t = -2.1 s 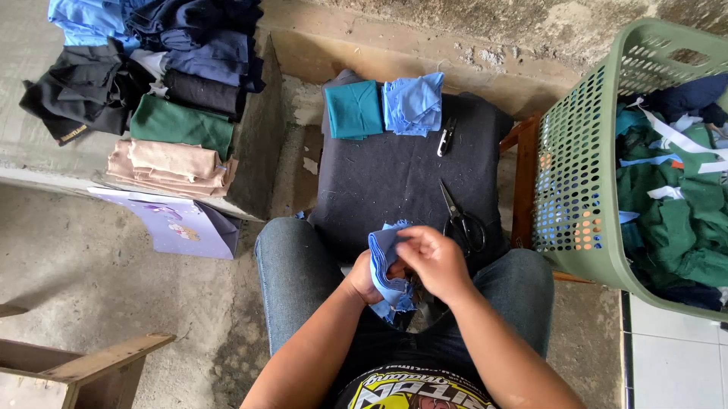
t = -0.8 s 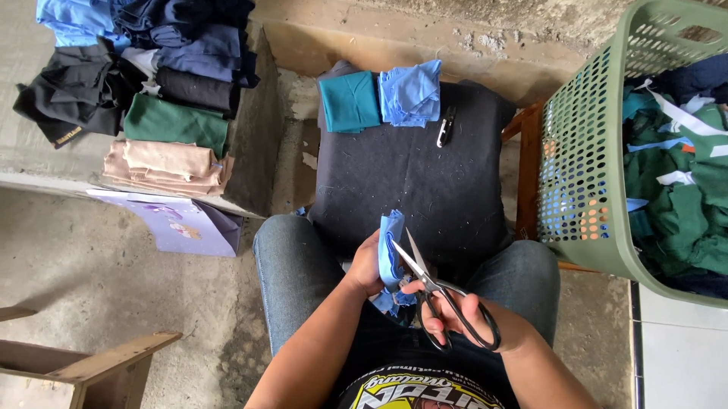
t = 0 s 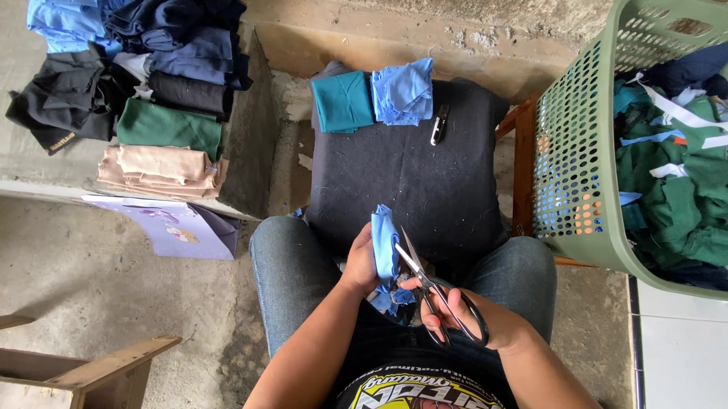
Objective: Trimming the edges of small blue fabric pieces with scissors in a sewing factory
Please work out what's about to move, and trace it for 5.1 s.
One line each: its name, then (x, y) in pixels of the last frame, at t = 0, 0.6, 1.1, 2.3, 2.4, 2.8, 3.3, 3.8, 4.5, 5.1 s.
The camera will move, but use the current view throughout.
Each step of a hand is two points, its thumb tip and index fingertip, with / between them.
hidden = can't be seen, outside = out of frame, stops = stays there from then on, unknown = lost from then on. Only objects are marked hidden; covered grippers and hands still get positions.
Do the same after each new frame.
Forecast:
black-handled scissors: (433, 289) (431, 281) (429, 290) (438, 303) (436, 301) (433, 303) (427, 302) stops
bunch of light blue fabric pieces: (384, 243) (385, 240) (380, 237) (378, 255) (378, 255) (379, 254) (378, 250) (376, 249) (377, 254) (381, 260)
left hand: (384, 234)/(393, 228) (374, 227)/(378, 229) (366, 222)/(373, 226) (391, 278)/(392, 247) (393, 278)/(395, 249) (394, 277)/(396, 249) (393, 269)/(395, 241) (391, 269)/(393, 240) (387, 271)/(390, 259) (394, 278)/(394, 268)
right hand: (453, 292)/(399, 286) (451, 297)/(400, 279) (468, 332)/(402, 291) (467, 347)/(413, 314) (467, 344)/(410, 314) (465, 347)/(408, 313) (413, 347)/(405, 312) (414, 334)/(395, 305) (431, 342)/(398, 298) (443, 334)/(398, 308)

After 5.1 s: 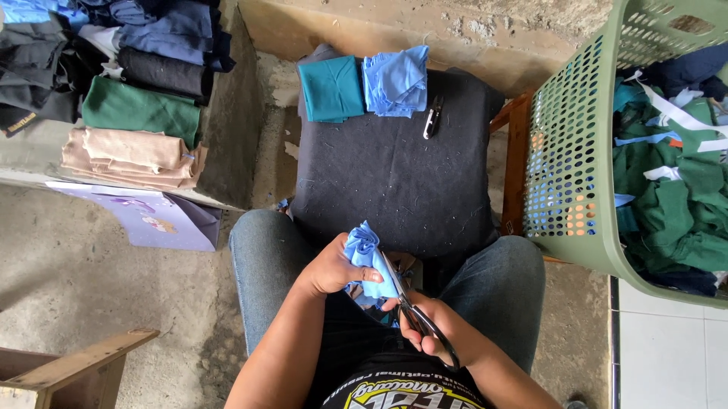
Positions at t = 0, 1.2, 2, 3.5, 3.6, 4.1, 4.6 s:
black-handled scissors: (414, 312) (414, 317) (408, 320) (412, 325) (411, 325) (410, 326) (419, 334)
left hand: (381, 279)/(381, 269) (379, 286)/(381, 271) (371, 287)/(376, 267) stops
right hand: (431, 343)/(384, 311) (426, 341)/(383, 314) (392, 342)/(388, 323) (419, 346)/(390, 328) (404, 341)/(392, 330) (395, 346)/(397, 335) (411, 361)/(400, 344)

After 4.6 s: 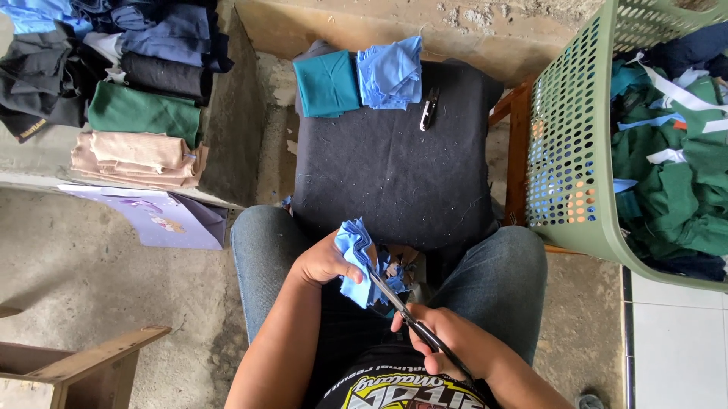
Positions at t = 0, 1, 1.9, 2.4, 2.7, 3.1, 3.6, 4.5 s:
black-handled scissors: (414, 324) (413, 326) (396, 317) (394, 316) (428, 297) (410, 261) (453, 239) (444, 225)
bunch of light blue fabric pieces: (358, 260) (355, 261) (360, 255) (358, 252) (358, 250) (368, 249) (389, 248) (385, 226)
left hand: (363, 280)/(371, 265) (359, 281)/(370, 268) (341, 257)/(380, 261) (353, 253)/(376, 255) (351, 237)/(371, 250) (371, 250)/(376, 242) (387, 248)/(383, 241) (370, 222)/(375, 221)
right hand: (405, 350)/(395, 334) (406, 372)/(394, 326) (370, 360)/(390, 300) (371, 362)/(387, 297) (387, 318)/(407, 276) (370, 274)/(396, 243) (417, 258)/(428, 228) (399, 253)/(420, 208)

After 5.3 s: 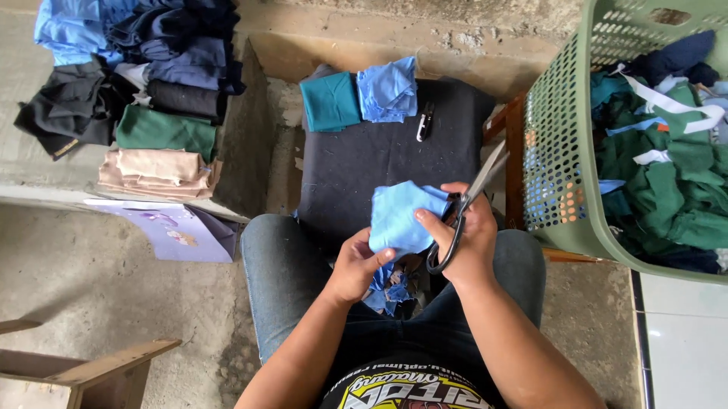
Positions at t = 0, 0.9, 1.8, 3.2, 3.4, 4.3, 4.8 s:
black-handled scissors: (462, 208) (487, 191) (496, 198) (487, 203) (486, 204) (503, 200) (499, 203)
bunch of light blue fabric pieces: (405, 218) (429, 213) (436, 221) (424, 212) (420, 213) (432, 210) (427, 209)
left hand: (401, 252)/(394, 238) (414, 266)/(411, 250) (397, 253)/(395, 253) (411, 268)/(400, 246) (407, 252)/(404, 244) (410, 257)/(405, 260) (408, 251)/(410, 246)
right hand: (415, 211)/(445, 189) (437, 187)/(471, 175) (459, 188)/(487, 182) (447, 205)/(474, 187) (441, 204)/(469, 187) (452, 202)/(483, 187) (447, 206)/(477, 189)

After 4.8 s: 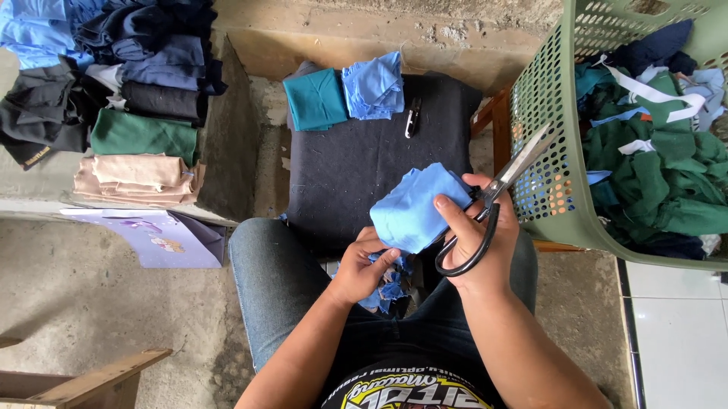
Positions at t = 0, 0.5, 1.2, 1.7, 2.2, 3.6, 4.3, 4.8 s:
black-handled scissors: (489, 200) (498, 199) (516, 192) (511, 190) (496, 190) (458, 283) (437, 288) (432, 289)
bunch of light blue fabric pieces: (417, 208) (422, 207) (440, 210) (443, 218) (433, 225) (384, 232) (387, 251) (388, 254)
left hand: (400, 252)/(402, 246) (404, 256)/(402, 248) (397, 265)/(390, 247) (413, 282)/(410, 270) (410, 283)/(418, 270) (379, 272)/(389, 238) (386, 280)/(398, 246) (388, 282)/(399, 247)
right hand: (437, 205)/(466, 186) (449, 200)/(479, 181) (474, 187)/(501, 176) (472, 181)/(491, 171) (462, 187)/(473, 173) (489, 317)/(440, 279) (433, 317)/(422, 298) (439, 324)/(424, 299)

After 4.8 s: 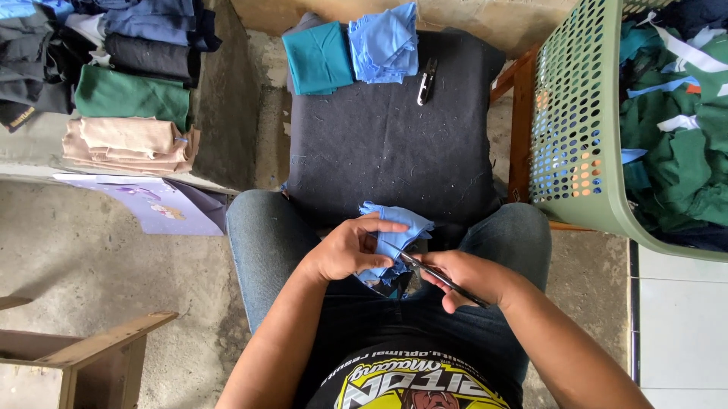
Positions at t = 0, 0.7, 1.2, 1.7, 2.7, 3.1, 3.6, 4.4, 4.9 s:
black-handled scissors: (439, 276) (430, 281) (432, 283) (428, 280) (428, 282) (426, 283) (425, 280) (420, 282) (421, 284)
bunch of light blue fabric pieces: (392, 234) (391, 235) (392, 234) (390, 235) (392, 234) (391, 234) (394, 235) (398, 244) (402, 246)
left hand: (391, 263)/(404, 227) (385, 264)/(401, 227) (386, 266)/(403, 229) (383, 264)/(398, 228) (384, 268)/(402, 230) (385, 267)/(402, 229) (387, 268)/(404, 229) (389, 276)/(406, 236) (393, 284)/(413, 240)
right hand: (445, 315)/(430, 284) (406, 293)/(421, 286) (414, 287)/(420, 289) (411, 304)/(423, 288) (417, 309)/(428, 292) (403, 293)/(415, 290) (408, 305)/(422, 289) (398, 296)/(416, 291) (419, 316)/(417, 299)

